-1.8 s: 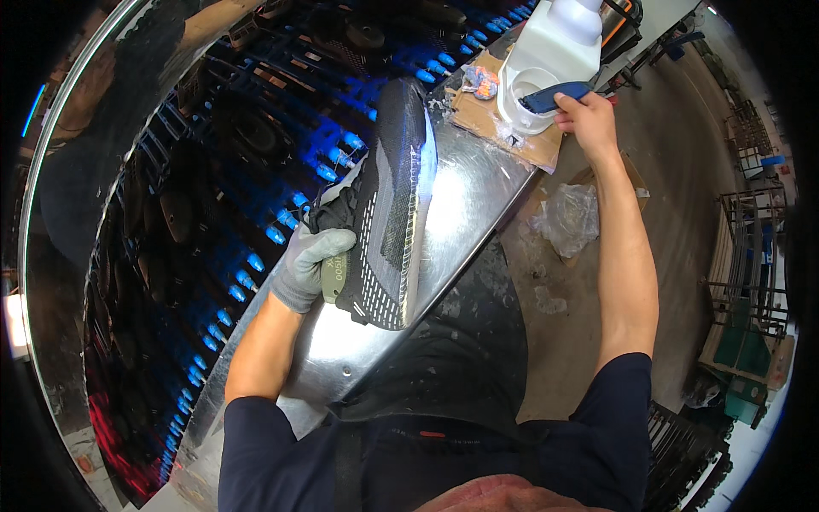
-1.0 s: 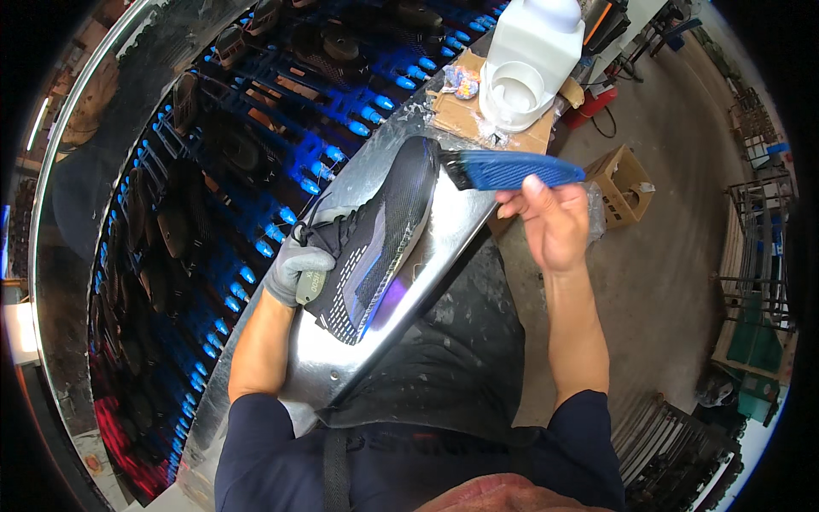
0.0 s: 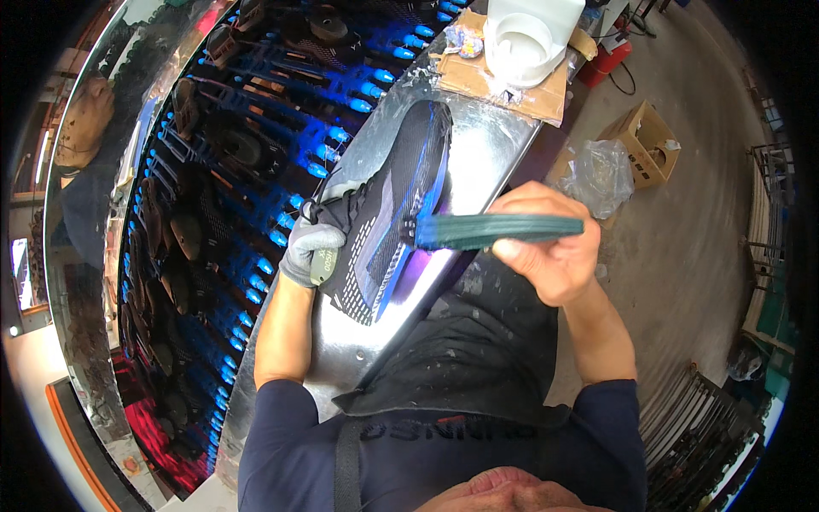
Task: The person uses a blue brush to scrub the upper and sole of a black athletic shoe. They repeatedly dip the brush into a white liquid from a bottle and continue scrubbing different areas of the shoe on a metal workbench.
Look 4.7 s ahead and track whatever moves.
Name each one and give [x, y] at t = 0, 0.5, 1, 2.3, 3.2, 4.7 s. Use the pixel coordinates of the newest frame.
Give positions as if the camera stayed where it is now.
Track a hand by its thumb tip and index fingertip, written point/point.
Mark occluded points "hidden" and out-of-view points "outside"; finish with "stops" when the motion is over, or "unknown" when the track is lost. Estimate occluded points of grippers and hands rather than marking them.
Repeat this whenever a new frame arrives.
blue brush: [493, 230] [518, 169] [516, 176] [479, 238] [438, 316] [503, 216]
black athletic shoe: [388, 215] [389, 213] [395, 210] [396, 205] [395, 196] [374, 170]
left hand: [338, 241]/[369, 188] [341, 232]/[367, 178] [344, 231]/[372, 175] [356, 216]/[380, 168] [353, 205]/[383, 159] [325, 150]/[351, 131]
right hand: [496, 239]/[496, 216] [519, 188]/[518, 170] [519, 195]/[520, 174] [481, 245]/[482, 224] [469, 312]/[447, 293] [511, 234]/[503, 206]

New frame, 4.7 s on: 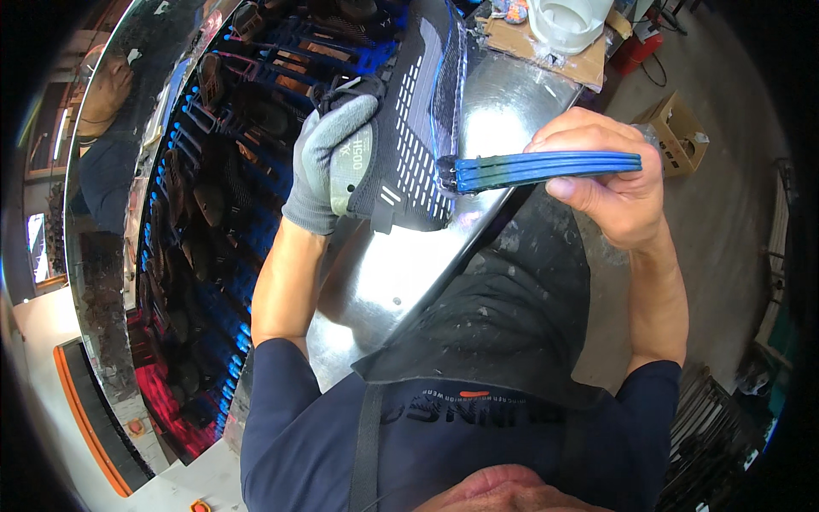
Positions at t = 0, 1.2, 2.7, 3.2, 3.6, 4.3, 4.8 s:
blue brush: [537, 168] [523, 160] [552, 167] [562, 120] [492, 76] [508, 68] [500, 128]
black athletic shoe: [407, 128] [396, 74] [408, 79] [401, 100] [388, 165] [392, 186] [328, 155]
left hand: [358, 106]/[385, 89] [382, 108]/[380, 65] [348, 50]/[377, 46] [344, 81]/[369, 65] [327, 162]/[381, 136] [328, 173]/[380, 145] [275, 170]/[309, 139]
right hand: [545, 187]/[538, 157] [545, 156]/[535, 141] [568, 163]/[553, 137] [572, 143]/[561, 110] [493, 96]/[481, 95] [499, 80]/[494, 74] [509, 139]/[497, 146]

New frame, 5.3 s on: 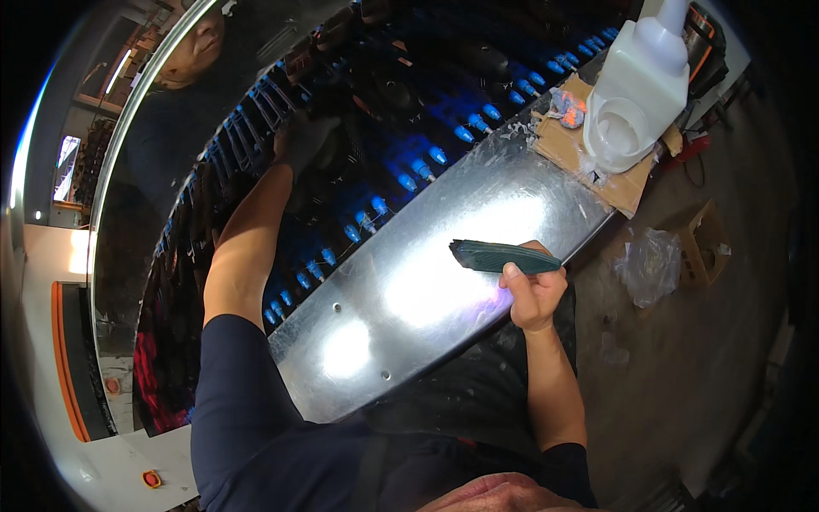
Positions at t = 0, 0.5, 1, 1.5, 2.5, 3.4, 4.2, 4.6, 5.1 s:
blue brush: [504, 257] [546, 247] [584, 252] [621, 231] [647, 124] [635, 169] [544, 252] [563, 239] [556, 243]
black athletic shoe: hidden [479, 54] [475, 72] [453, 207] [427, 186] [428, 267] [431, 258] [423, 266] [424, 265]
left hand: [336, 115]/[317, 115] [427, 48]/[405, 21] [469, 46]/[465, 60] [417, 202]/[429, 156] [465, 276]/[455, 153] [401, 299]/[390, 246] [376, 275]/[389, 244] [369, 297]/[375, 261] [369, 296]/[375, 256]
right hand: [509, 265]/[506, 263] [555, 254]/[546, 258] [584, 260]/[590, 245] [626, 238]/[618, 236] [645, 126]/[653, 127] [659, 173]/[651, 172] [540, 264]/[538, 258] [562, 250]/[559, 243] [557, 252]/[556, 241]

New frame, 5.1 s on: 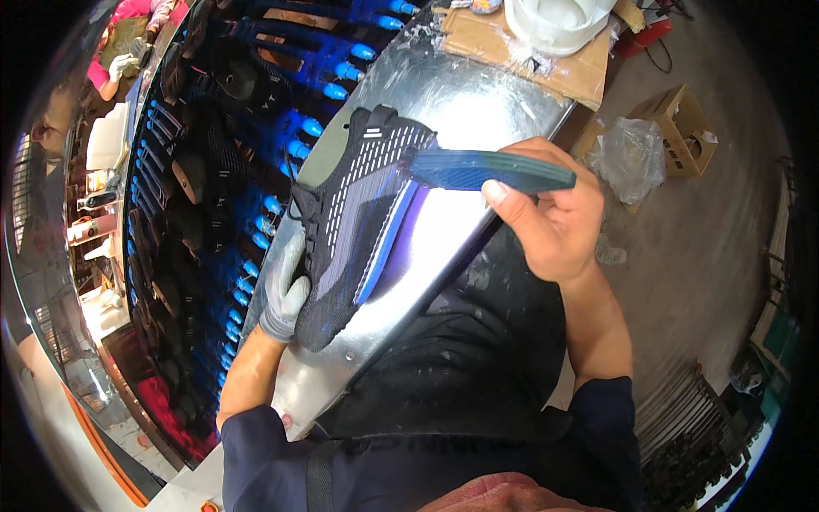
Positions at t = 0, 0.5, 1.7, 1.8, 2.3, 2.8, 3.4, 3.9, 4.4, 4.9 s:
blue brush: [489, 170] [440, 254] [436, 284] [425, 316] [513, 227] [526, 278] [539, 266] [521, 373] [619, 308] [596, 337]
black athletic shoe: [358, 224] [365, 216] [362, 209] [363, 211] [369, 232] [386, 226] [394, 221] [408, 223] [447, 207] [474, 115]
left hand: [309, 279]/[306, 231] [315, 265]/[312, 219] [370, 270]/[328, 235] [370, 273]/[329, 235] [404, 264]/[347, 211] [400, 275]/[374, 207] [388, 278]/[397, 220] [406, 275]/[418, 198] [426, 247]/[464, 124] [425, 201]/[485, 58]
right hand: [493, 182]/[489, 167] [443, 264]/[441, 242] [441, 298]/[439, 282] [425, 323]/[422, 308] [521, 265]/[510, 235] [528, 296]/[521, 270] [550, 284]/[538, 267] [530, 377]/[536, 358] [608, 338]/[620, 307] [605, 333]/[637, 332]

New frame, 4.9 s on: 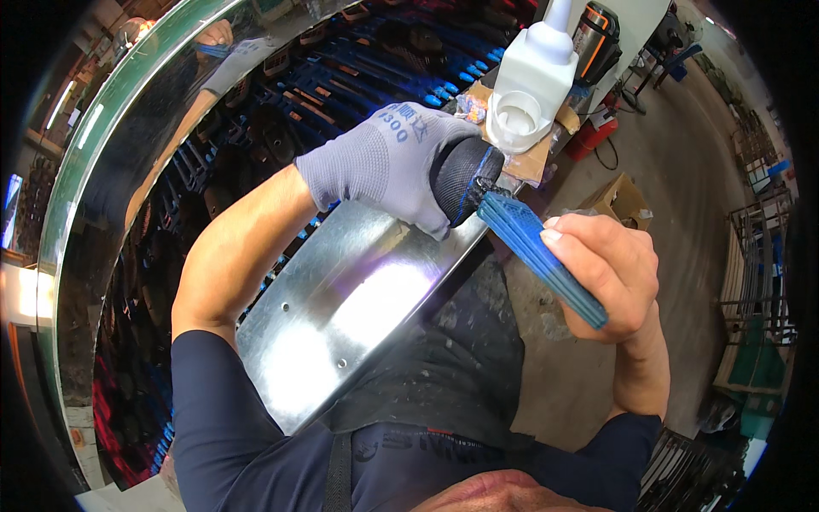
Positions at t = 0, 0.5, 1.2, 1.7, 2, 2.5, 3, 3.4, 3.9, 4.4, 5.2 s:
blue brush: [537, 253] [541, 221] [549, 118] [542, 114] [545, 122] [509, 186] [508, 182] [486, 241] [505, 198] [471, 253] [408, 326]
black athletic shoe: [466, 177] [483, 150] [393, 157] [382, 231] [381, 232] [389, 244] [389, 246] [389, 243] [390, 244] [393, 239] [393, 233]
left hand: [433, 223]/[474, 148] [450, 195]/[486, 145] [360, 184]/[370, 124] [338, 245]/[366, 218] [342, 240]/[364, 213] [340, 257]/[371, 223] [339, 262]/[373, 225] [338, 259]/[368, 217] [342, 253]/[372, 216] [345, 248]/[376, 211] [357, 238]/[386, 202]
right hand: [544, 261]/[552, 232] [562, 235]/[556, 209] [547, 123]/[552, 120] [544, 108]/[548, 118] [555, 125]/[550, 127] [517, 197]/[508, 188] [513, 192]/[507, 181] [490, 246]/[491, 225] [510, 215]/[504, 204] [475, 260]/[478, 238] [437, 335]/[422, 310]

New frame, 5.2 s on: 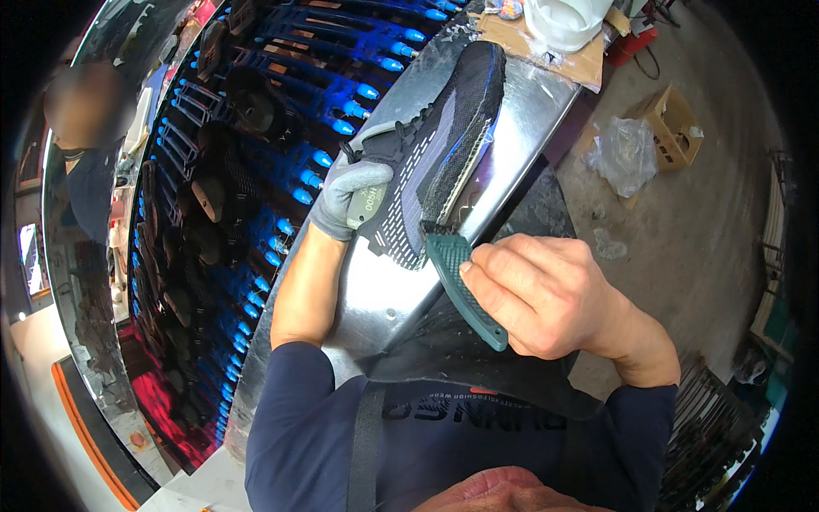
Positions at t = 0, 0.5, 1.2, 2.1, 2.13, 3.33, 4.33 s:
blue brush: [463, 285] [513, 135] [551, 142] [580, 14] [584, 14] [551, 93] [522, 161]
black athletic shoe: [430, 160] [417, 135] [416, 132] [393, 127] [394, 128] [399, 111] [379, 73]
left hand: [385, 173]/[415, 122] [375, 121]/[430, 107] [354, 117]/[391, 92] [332, 135]/[369, 108] [330, 136]/[365, 109] [341, 84]/[380, 66] [345, 79]/[354, 59]
right hand: [499, 292]/[480, 265] [523, 158]/[516, 132] [561, 169]/[554, 152] [585, 9]/[593, 12] [586, 11]/[595, 16] [575, 111]/[555, 93] [549, 159]/[535, 139]

